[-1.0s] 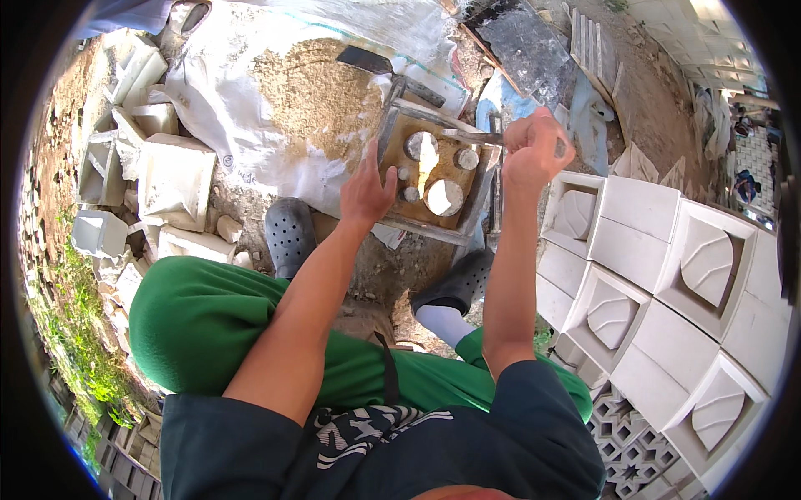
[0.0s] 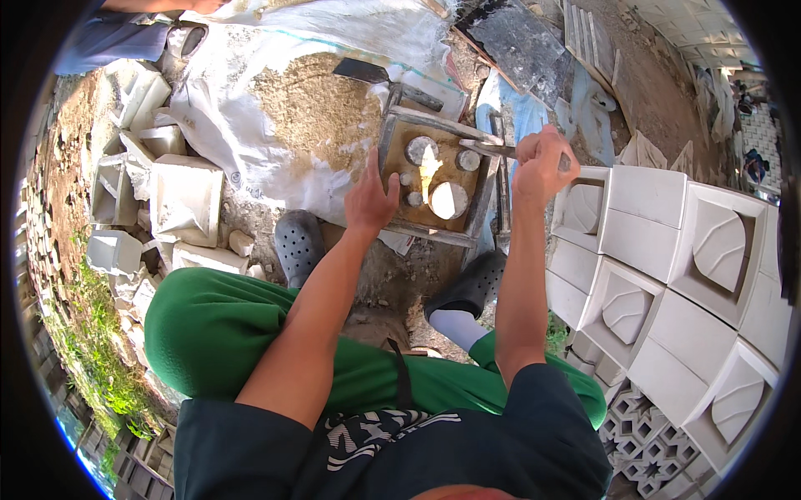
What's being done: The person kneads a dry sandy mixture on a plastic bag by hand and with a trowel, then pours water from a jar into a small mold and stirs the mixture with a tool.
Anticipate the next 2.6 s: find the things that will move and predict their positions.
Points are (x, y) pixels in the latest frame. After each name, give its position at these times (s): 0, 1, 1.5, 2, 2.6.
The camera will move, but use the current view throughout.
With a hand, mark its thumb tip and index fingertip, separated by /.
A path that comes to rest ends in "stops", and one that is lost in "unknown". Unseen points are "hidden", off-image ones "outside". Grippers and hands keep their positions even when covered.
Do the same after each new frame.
stick-like tamping tool: (502, 150) (443, 128) (427, 123) (430, 122) (484, 140)
right hand: (540, 126)/(535, 160) (463, 82)/(459, 115) (447, 76)/(442, 108) (448, 78)/(454, 107) (511, 111)/(511, 140)

